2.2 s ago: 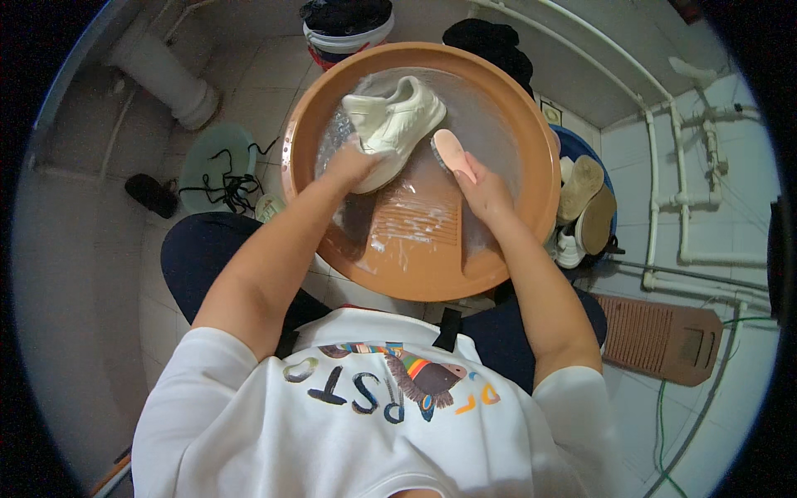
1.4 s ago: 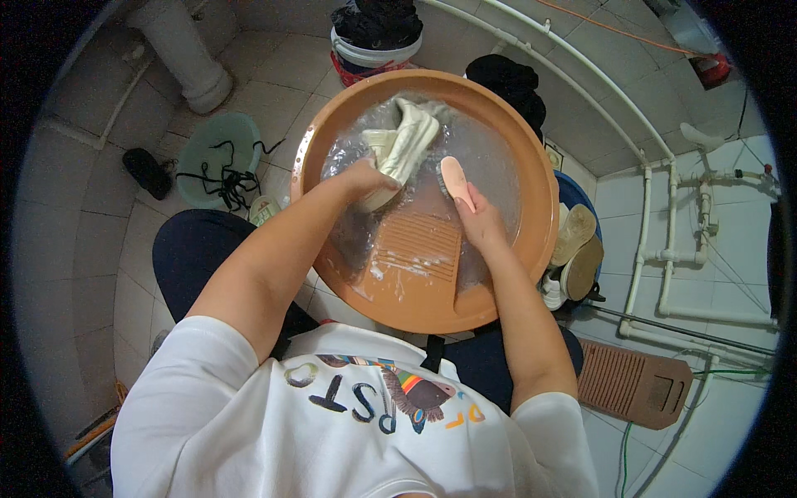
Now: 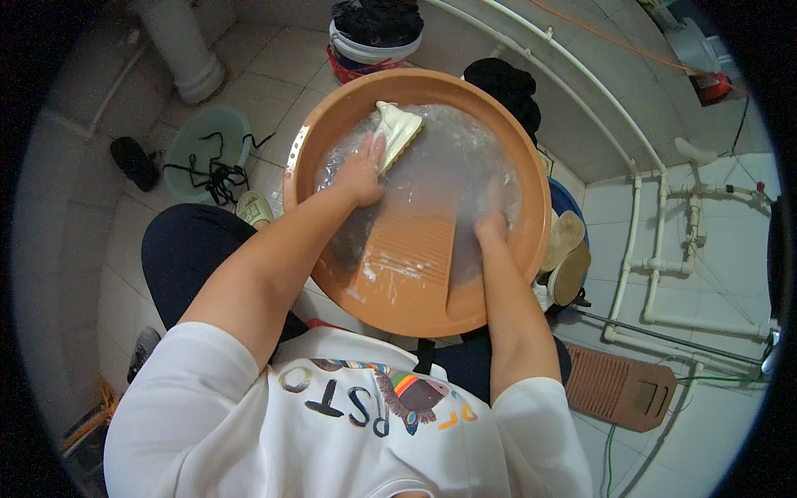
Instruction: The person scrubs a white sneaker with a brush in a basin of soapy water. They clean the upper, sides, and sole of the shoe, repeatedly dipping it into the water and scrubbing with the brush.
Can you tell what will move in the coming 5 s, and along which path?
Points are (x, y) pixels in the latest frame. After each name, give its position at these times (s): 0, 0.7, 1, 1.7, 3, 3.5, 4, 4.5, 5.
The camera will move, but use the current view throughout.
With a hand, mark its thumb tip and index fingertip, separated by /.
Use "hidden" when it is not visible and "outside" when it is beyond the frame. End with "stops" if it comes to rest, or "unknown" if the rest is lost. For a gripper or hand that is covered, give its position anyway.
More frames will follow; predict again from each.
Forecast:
white sneaker: (394, 134) (400, 132) (401, 147) (416, 169) (429, 190) (424, 183) (428, 184) (420, 184) (427, 180)
pink scrub brush: (493, 199) (394, 155) (476, 180) (470, 157) (482, 166) (417, 165) (489, 203) (449, 164) (480, 178)
left hand: (379, 184)/(383, 134) (402, 199)/(376, 144) (392, 212)/(371, 150) (398, 208)/(393, 159) (390, 221)/(394, 174) (381, 209)/(384, 166) (393, 215)/(392, 167) (395, 207)/(391, 165) (394, 205)/(391, 166)
right hand: (481, 210)/(486, 205) (413, 170)/(415, 150) (471, 187)/(479, 180) (469, 176)/(476, 165) (481, 182)/(483, 181) (429, 187)/(432, 174) (482, 201)/(487, 197) (442, 186)/(446, 169) (474, 185)/(481, 178)

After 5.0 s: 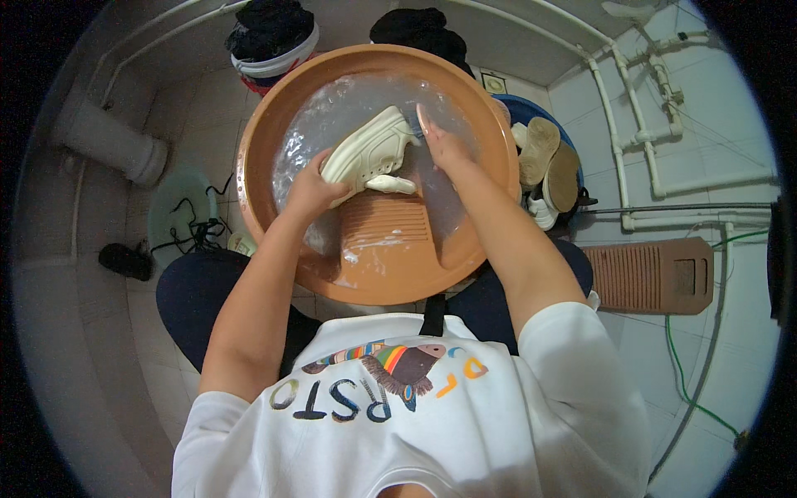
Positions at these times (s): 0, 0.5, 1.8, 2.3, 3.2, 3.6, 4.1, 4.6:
white sneaker: (370, 151) (370, 157) (346, 144) (361, 142) (368, 147) (367, 141) (359, 136) (355, 145)
pink scrub brush: (426, 124) (369, 132) (367, 130) (451, 138) (439, 134) (357, 147) (447, 150) (423, 126)
left hand: (349, 187)/(333, 154) (329, 152)/(336, 155) (326, 144)/(331, 149) (326, 150)/(342, 162) (337, 168)/(350, 179) (345, 169)/(338, 158) (349, 174)/(341, 161) (349, 169)/(324, 147)
right hand: (422, 133)/(428, 124) (376, 147)/(380, 132) (380, 141)/(381, 126) (444, 149)/(453, 133) (440, 145)/(447, 133) (376, 159)/(376, 144) (442, 158)/(448, 150) (424, 143)/(427, 137)

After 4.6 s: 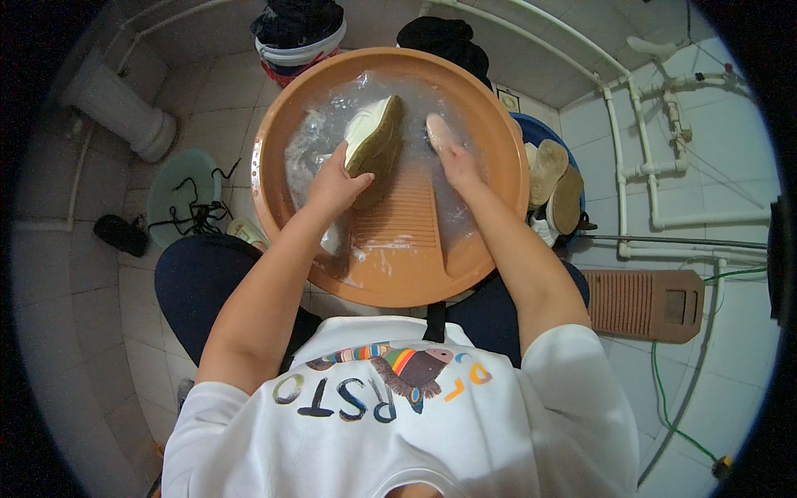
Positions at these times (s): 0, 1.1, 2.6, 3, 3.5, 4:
white sneaker: (374, 144) (385, 157) (379, 163) (386, 152) (384, 148) (376, 147)
pink scrub brush: (440, 134) (449, 134) (398, 114) (370, 156) (375, 168) (429, 133)
left hand: (365, 168)/(341, 142) (341, 156)/(356, 164) (339, 156)/(345, 166) (339, 155)/(357, 169) (340, 154)/(362, 170) (335, 154)/(350, 162)
right hand: (439, 151)/(442, 146) (450, 149)/(450, 141) (412, 130)/(417, 116) (392, 170)/(390, 146) (398, 185)/(397, 161) (427, 156)/(431, 145)

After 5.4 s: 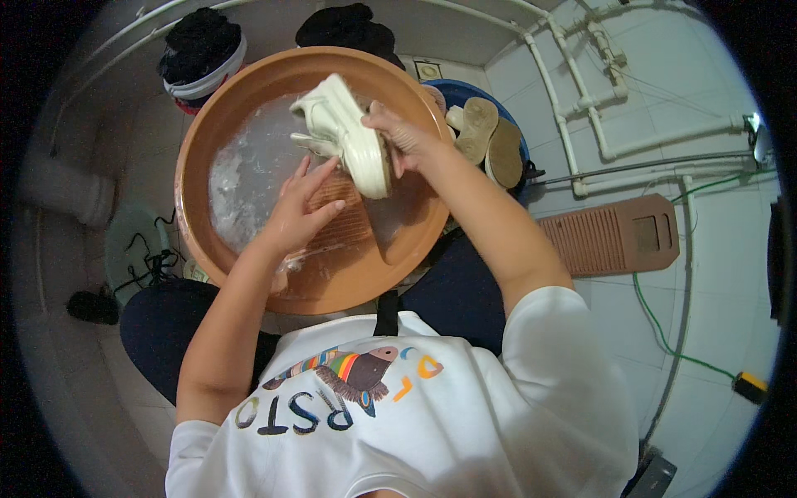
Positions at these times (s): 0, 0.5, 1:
white sneaker: (346, 134) (486, 85) (430, 104)
pink scrub brush: (396, 156) (527, 90) (444, 123)
left hand: (339, 206)/(335, 162) (319, 219)/(317, 190) (321, 229)/(319, 202)
right hand: (364, 119)/(365, 114) (492, 80)/(523, 82) (447, 133)/(448, 131)

